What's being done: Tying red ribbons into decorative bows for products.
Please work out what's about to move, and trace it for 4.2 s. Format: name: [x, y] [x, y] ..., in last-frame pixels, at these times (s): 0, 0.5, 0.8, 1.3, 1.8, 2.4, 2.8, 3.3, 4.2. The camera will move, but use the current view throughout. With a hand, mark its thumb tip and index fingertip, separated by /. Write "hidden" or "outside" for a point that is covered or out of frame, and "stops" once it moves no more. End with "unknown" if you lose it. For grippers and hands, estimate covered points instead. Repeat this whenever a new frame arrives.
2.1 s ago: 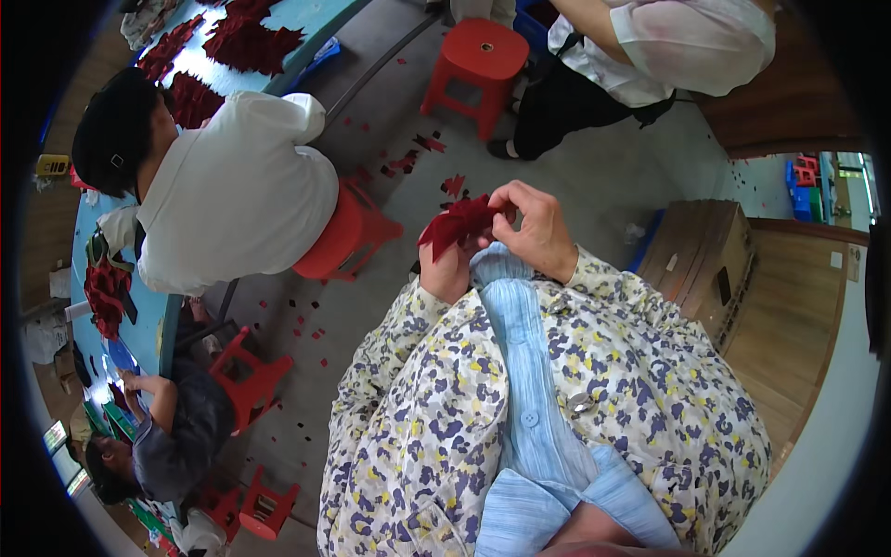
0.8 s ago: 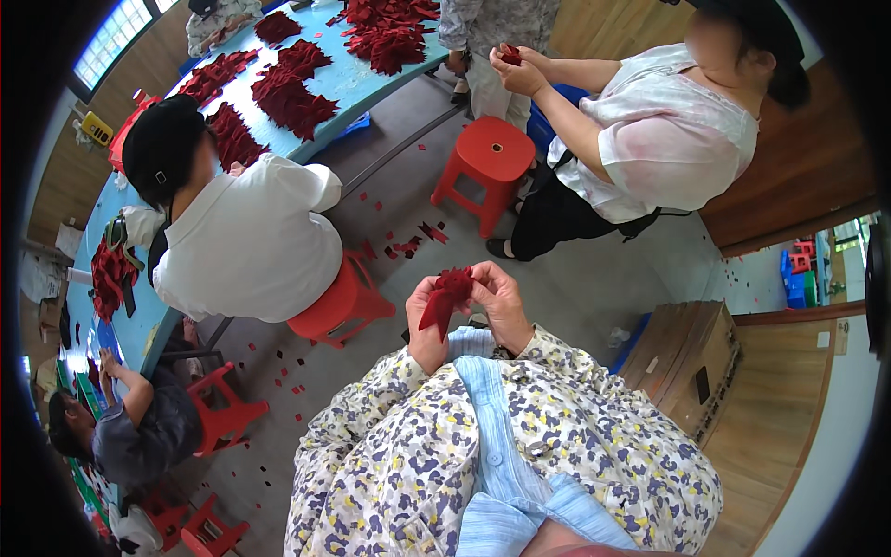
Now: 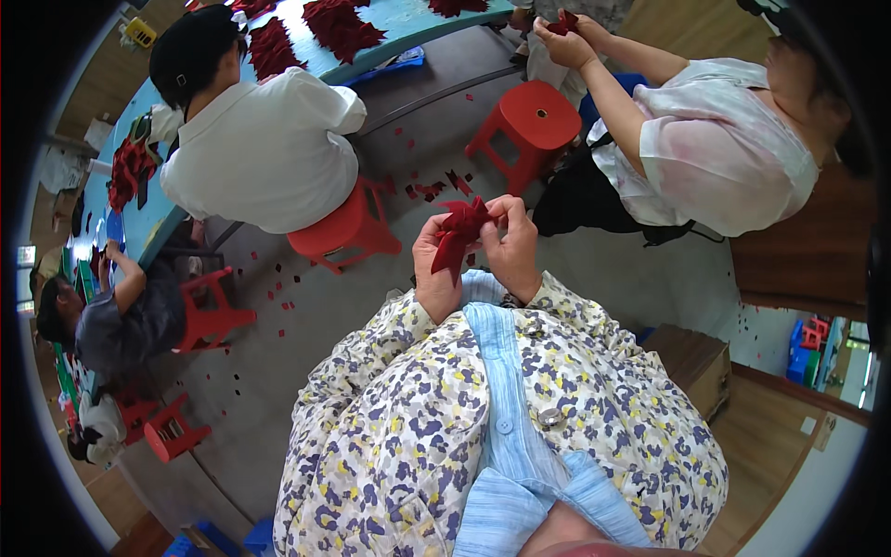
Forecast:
dark red ribbon bow: [461, 228] [473, 238] [480, 241] [478, 243] [495, 250] [516, 240] [514, 239] [516, 249] [526, 252]
left hand: [462, 228]/[460, 217] [475, 240]/[472, 229] [485, 240]/[481, 229] [475, 238]/[482, 225] [489, 245]/[498, 233] [515, 245]/[518, 227] [510, 237]/[524, 223] [507, 241]/[528, 237] [531, 249]/[544, 248]
right hand: [487, 215]/[494, 211] [491, 227]/[496, 216] [502, 225]/[504, 214] [508, 233]/[513, 218] [515, 243]/[521, 238] [532, 232]/[538, 226] [535, 239]/[544, 233] [545, 250]/[556, 244] [551, 252]/[558, 247]

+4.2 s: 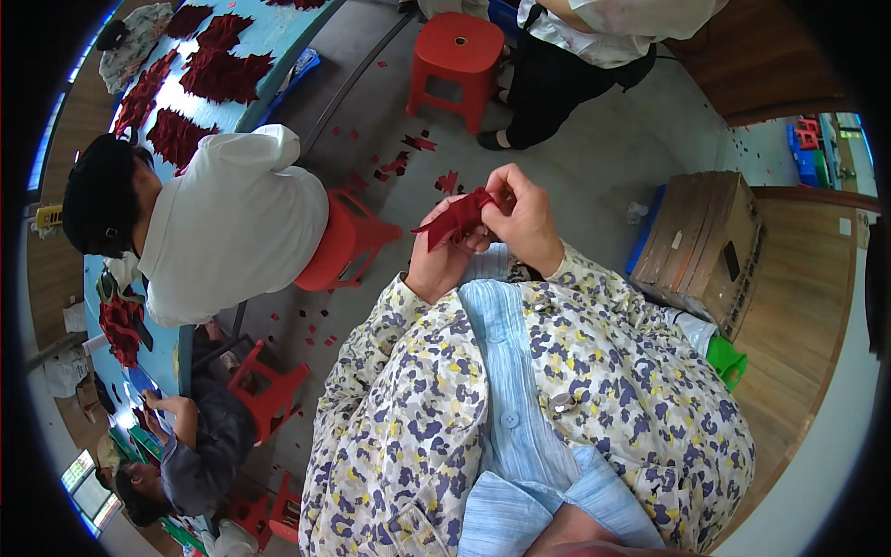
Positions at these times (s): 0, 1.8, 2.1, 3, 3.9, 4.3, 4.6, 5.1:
dark red ribbon bow: [459, 216] [456, 224] [461, 222] [465, 243] [464, 248] [461, 239] [460, 239] [466, 228]
left hand: [464, 211]/[476, 203] [459, 216]/[473, 196] [459, 222]/[475, 198] [468, 239]/[478, 232] [468, 239]/[475, 233] [451, 226]/[468, 227] [451, 228]/[466, 228] [461, 223]/[463, 206]
right hand: [485, 202]/[490, 193] [483, 215]/[485, 204] [488, 213]/[493, 200] [483, 221]/[494, 209] [483, 220]/[484, 214] [476, 223]/[476, 204] [485, 226]/[473, 211] [483, 225]/[489, 202]

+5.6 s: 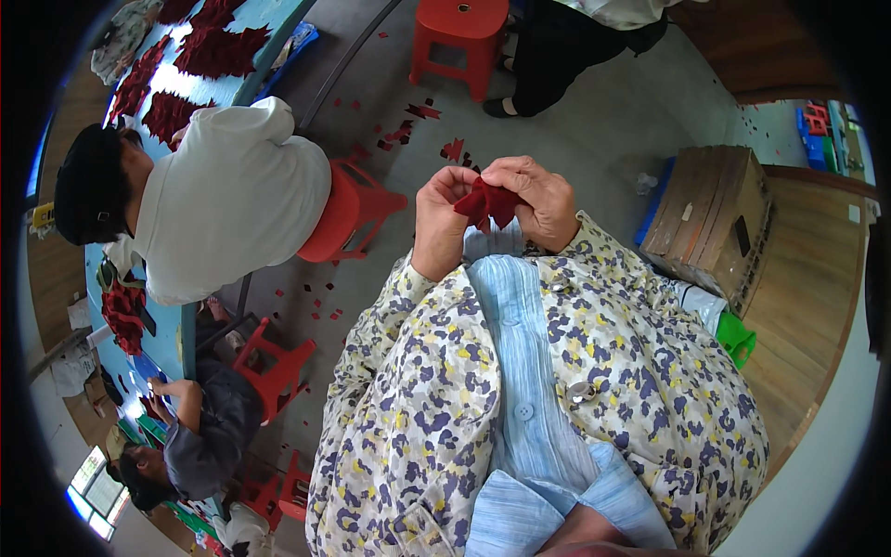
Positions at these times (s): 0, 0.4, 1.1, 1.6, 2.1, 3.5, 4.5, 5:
dark red ribbon bow: [487, 202] [499, 195] [502, 168] [473, 164] [461, 161] [441, 148] [413, 137] [423, 133]
left hand: [483, 187]/[480, 182] [487, 180]/[481, 176] [475, 185]/[473, 185] [468, 179]/[464, 169] [446, 173]/[448, 168] [426, 155]/[415, 150] [402, 143]/[392, 136] [418, 136]/[411, 114]
right hand: [509, 195]/[486, 173] [518, 190]/[488, 175] [528, 173]/[500, 143] [504, 168]/[479, 139] [487, 163]/[462, 138] [471, 143]/[442, 123] [432, 135]/[407, 113] [444, 130]/[418, 112]

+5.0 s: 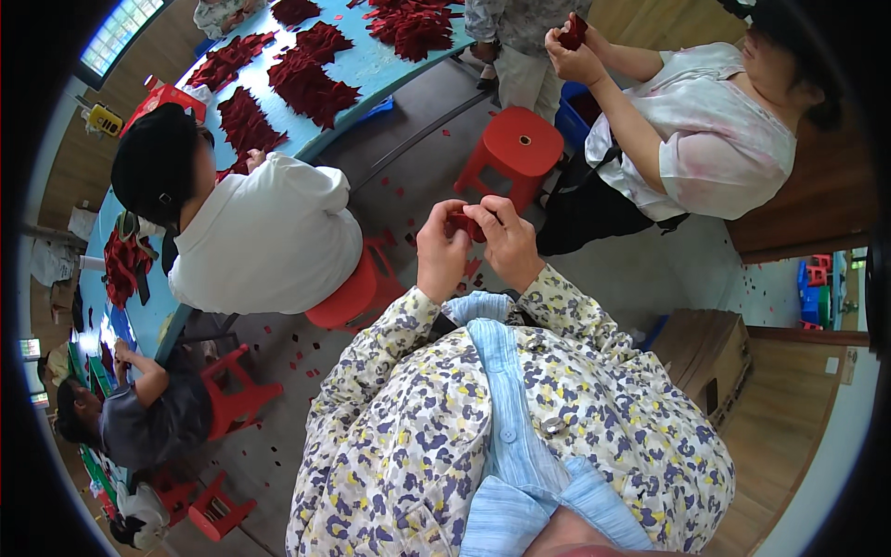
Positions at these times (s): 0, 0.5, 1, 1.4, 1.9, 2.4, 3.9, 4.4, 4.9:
dark red ribbon bow: [466, 224] [466, 231] [466, 233] [462, 232] [463, 233] [461, 234] [479, 252] [476, 258] [472, 245]
left hand: [460, 226]/[461, 208] [463, 237]/[465, 210] [463, 239]/[464, 220] [460, 232]/[455, 218] [457, 231]/[455, 222] [452, 236]/[449, 224] [473, 251]/[464, 239] [464, 244]/[460, 234] [456, 240]/[460, 231]
right hand: [482, 227]/[471, 206] [484, 233]/[470, 213] [484, 233]/[467, 215] [487, 234]/[466, 213] [485, 232]/[467, 212] [481, 237]/[467, 220] [480, 245]/[484, 236] [485, 251]/[479, 244] [484, 238]/[473, 233]

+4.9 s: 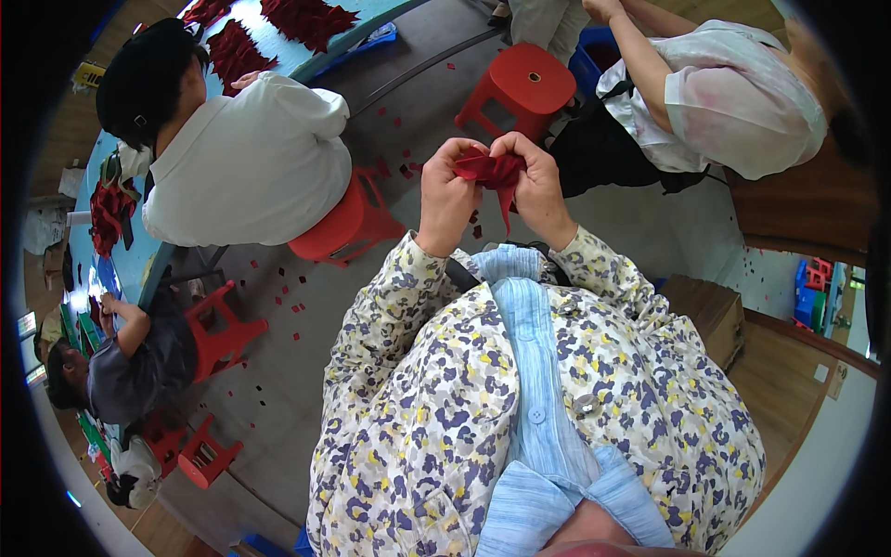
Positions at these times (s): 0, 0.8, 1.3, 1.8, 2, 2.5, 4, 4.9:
dark red ribbon bow: [493, 171] [494, 192] [491, 199] [489, 179] [484, 176] [487, 174] [495, 168] [497, 175]
left hand: [475, 164]/[481, 154] [492, 194]/[505, 183] [483, 206]/[505, 191] [474, 175]/[476, 154] [464, 176]/[468, 151] [471, 157]/[487, 168] [483, 153]/[488, 139] [477, 153]/[491, 164]
right hand: [508, 165]/[497, 157] [510, 194]/[498, 198] [508, 214]/[502, 214] [509, 179]/[497, 168] [515, 179]/[496, 160] [515, 171]/[500, 146] [509, 175]/[509, 151] [516, 172]/[519, 153]

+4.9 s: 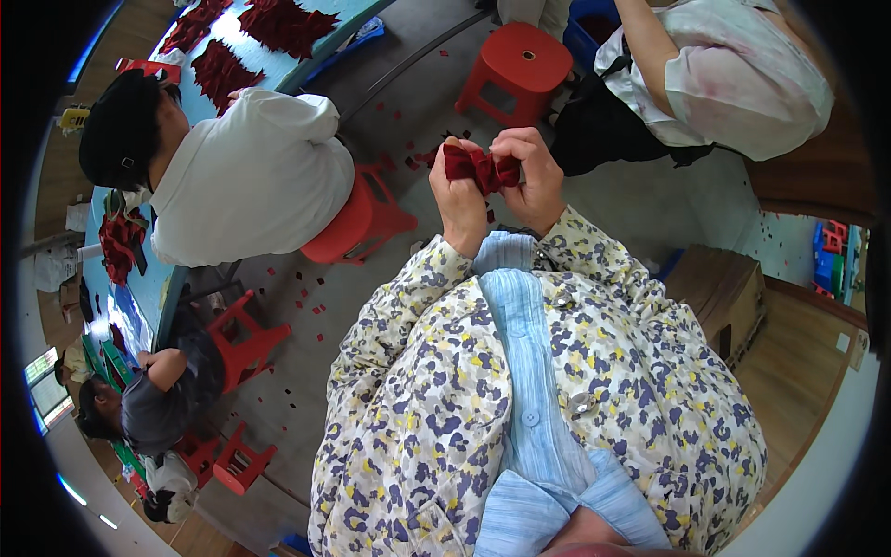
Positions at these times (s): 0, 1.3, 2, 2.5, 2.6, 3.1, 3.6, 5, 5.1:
dark red ribbon bow: [482, 168] [497, 172] [497, 174] [500, 180] [502, 181] [503, 182] [502, 185] [456, 149] [455, 152]
left hand: [459, 148]/[476, 156] [478, 162]/[488, 150] [484, 166]/[492, 154] [485, 167]/[495, 159] [485, 168]/[496, 159] [489, 170]/[500, 163] [483, 174]/[497, 166] [434, 145]/[439, 134] [432, 143]/[439, 134]
right hand: [501, 163]/[500, 145] [506, 163]/[523, 155] [503, 165]/[519, 155] [496, 165]/[514, 160] [502, 165]/[517, 161] [500, 169]/[522, 167] [509, 168]/[526, 168] [475, 136]/[468, 126] [474, 144]/[462, 134]

